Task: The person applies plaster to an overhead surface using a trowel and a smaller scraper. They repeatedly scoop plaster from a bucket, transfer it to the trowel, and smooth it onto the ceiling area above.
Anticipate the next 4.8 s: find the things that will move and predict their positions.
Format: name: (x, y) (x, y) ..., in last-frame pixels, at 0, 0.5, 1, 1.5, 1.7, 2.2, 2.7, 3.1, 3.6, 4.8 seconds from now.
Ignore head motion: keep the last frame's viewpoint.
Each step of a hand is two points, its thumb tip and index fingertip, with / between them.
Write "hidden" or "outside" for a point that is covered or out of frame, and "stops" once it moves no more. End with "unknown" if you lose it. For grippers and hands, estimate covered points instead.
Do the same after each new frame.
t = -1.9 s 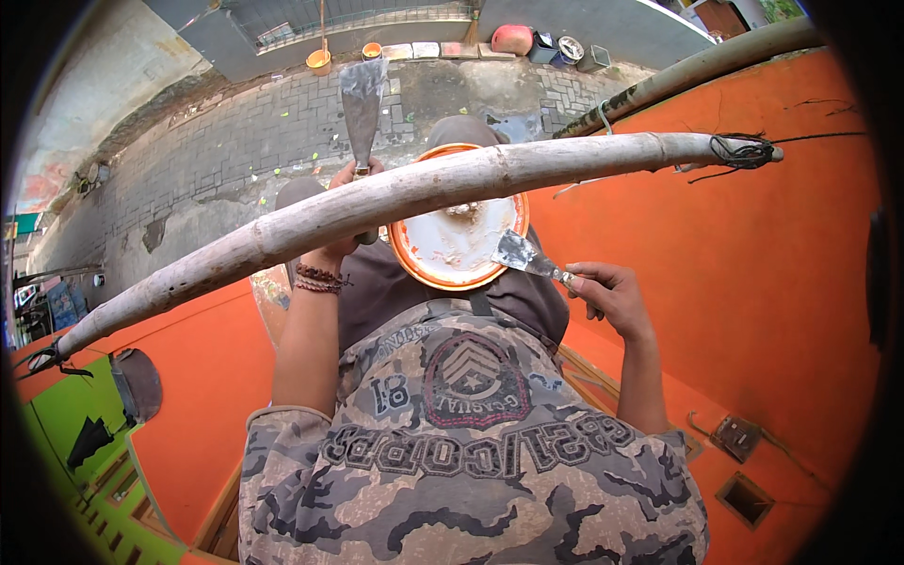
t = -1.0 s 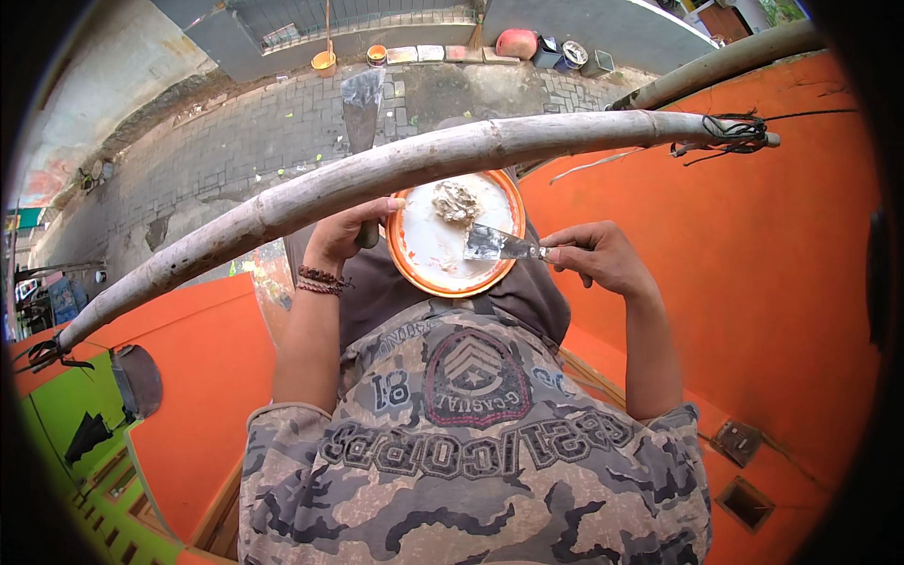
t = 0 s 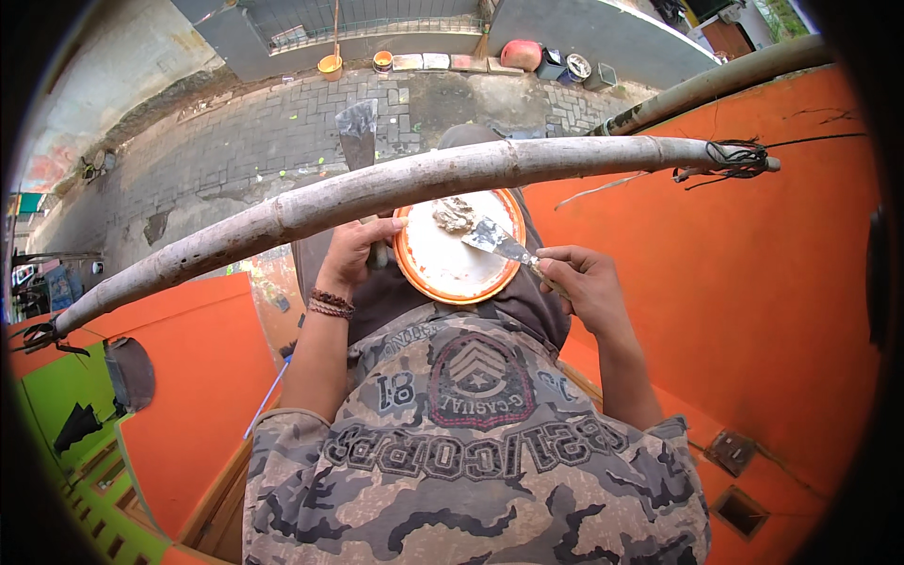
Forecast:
narrow putty knife: (514, 251) (526, 257) (510, 260) (505, 266) (520, 254) (504, 284) (499, 279) (513, 254) stops
wide metal scraper: (360, 154) (357, 143) (356, 158) (354, 163) (354, 162) (347, 155) (349, 161) (354, 166) (354, 159) (366, 173)
orange-rimmed bucket lid with plaster: (458, 237) (458, 239) (458, 243) (458, 242) (457, 245) (457, 247) (457, 248) (460, 249) (459, 249) (467, 260)
left hand: (401, 220)/(403, 206) (398, 229)/(378, 215) (402, 230)/(387, 218) (396, 233)/(396, 213) (398, 233)/(387, 220) (399, 238)/(376, 225) (399, 243)/(378, 230) (402, 244)/(398, 207) (401, 246)/(380, 230) (410, 250)/(411, 210)
right hand: (546, 259)/(540, 257) (558, 266)/(550, 262) (540, 272)/(534, 269) (532, 281)/(523, 277) (547, 283)/(549, 260) (529, 320)/(517, 294) (527, 313)/(514, 292) (537, 287)/(527, 260) (537, 287)/(523, 262) (543, 278)/(530, 258)

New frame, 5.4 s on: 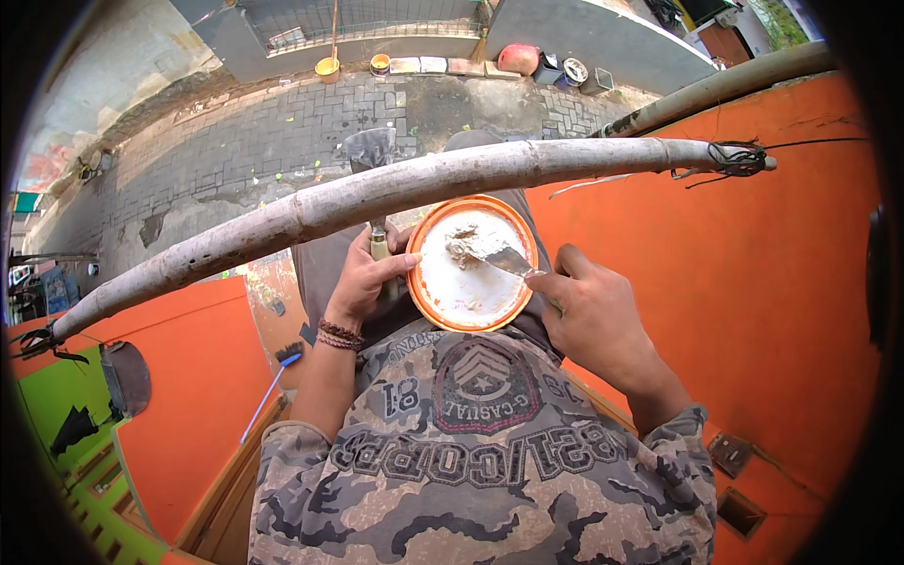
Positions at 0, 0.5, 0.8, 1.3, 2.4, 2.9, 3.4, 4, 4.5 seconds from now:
narrow putty knife: (523, 268) (531, 264) (549, 243) (550, 264) (573, 271) (532, 272) (527, 277) (511, 298) (550, 280)
wide metal scraper: (371, 161) (374, 164) (393, 173) (414, 169) (401, 173) (403, 173) (404, 154) (395, 161) (388, 166)
orange-rimmed bucket lid with plaster: (472, 264) (475, 265) (481, 269) (489, 276) (487, 274) (489, 271) (489, 270) (486, 267) (481, 268)
left hand: (414, 261)/(393, 245) (417, 260)/(395, 245) (427, 257)/(412, 242) (440, 258)/(421, 242) (435, 262)/(417, 246) (438, 265)/(416, 248) (437, 259)/(414, 242) (431, 246)/(411, 231) (425, 249)/(405, 236)
right hand: (556, 297)/(537, 281) (564, 291)/(550, 267) (565, 246)/(580, 222) (560, 270)/(573, 257) (598, 291)/(607, 275) (550, 324)/(550, 314) (538, 337)/(537, 336) (548, 358)/(543, 350) (590, 288)/(596, 272)

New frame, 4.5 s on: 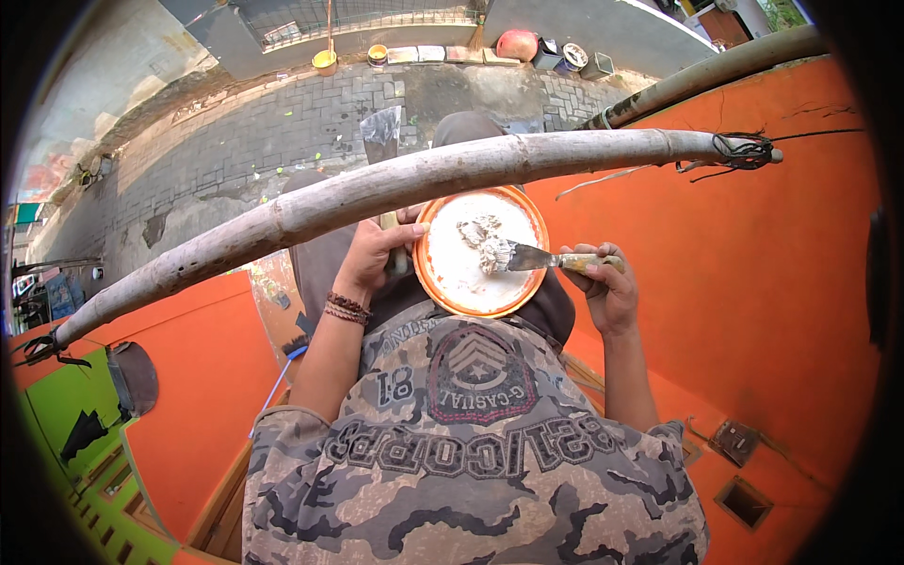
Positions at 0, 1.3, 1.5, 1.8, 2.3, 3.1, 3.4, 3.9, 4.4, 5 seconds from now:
narrow putty knife: (551, 260) (568, 267) (563, 274) (564, 267) (552, 279) (557, 273) (552, 266) (510, 269) (544, 267) (580, 270)
wide metal scraper: (381, 150) (416, 149) (421, 160) (442, 238) (465, 294) (443, 272) (373, 241) (387, 220) (398, 212) (405, 213)
orange-rimmed bucket lid with plaster: (480, 250) (498, 252) stops
left hand: (421, 231)/(401, 219) (442, 232)/(426, 227) (423, 242)/(417, 228) (424, 296)/(414, 284) (442, 338)/(441, 329) (420, 316)/(421, 302) (369, 278)/(362, 282) (407, 266)/(398, 260) (426, 257)/(418, 236) (428, 263)/(418, 249)
right hand: (592, 267)/(599, 251) (586, 293)/(569, 283) (584, 291)/(561, 286) (577, 293)/(560, 279) (559, 296)/(554, 271) (570, 296)/(568, 271) (568, 288)/(566, 264) (542, 289)/(534, 268) (573, 291)/(567, 272) (590, 298)/(593, 271)

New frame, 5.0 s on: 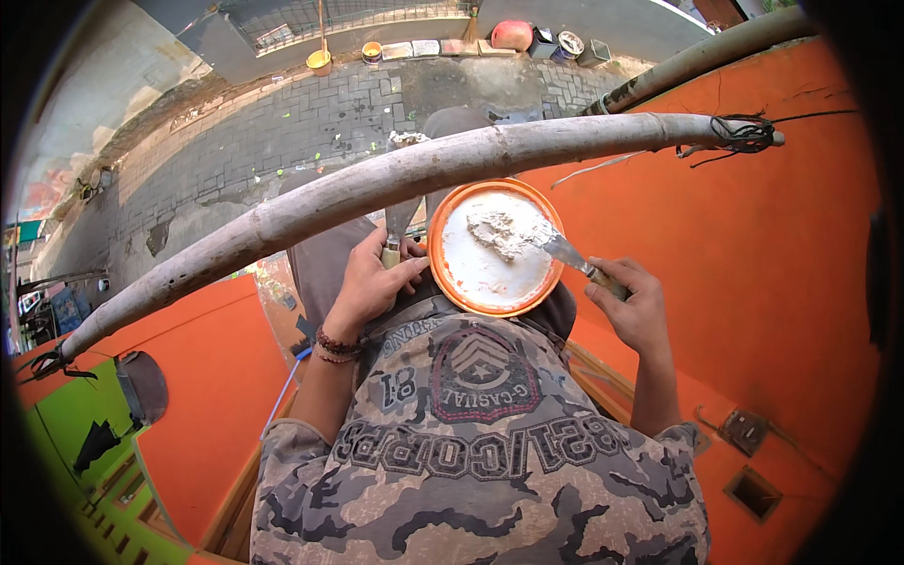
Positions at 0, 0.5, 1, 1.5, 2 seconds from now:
narrow putty knife: (579, 263) (565, 264) (549, 244) (553, 237) (555, 232)
left hand: (424, 261)/(414, 247) (414, 278)/(406, 262) (431, 267)/(422, 251) stops
right hand: (590, 291)/(592, 263) (587, 290)/(585, 262) (570, 269)/(568, 246) (578, 259)/(572, 237) (581, 248)/(571, 229)

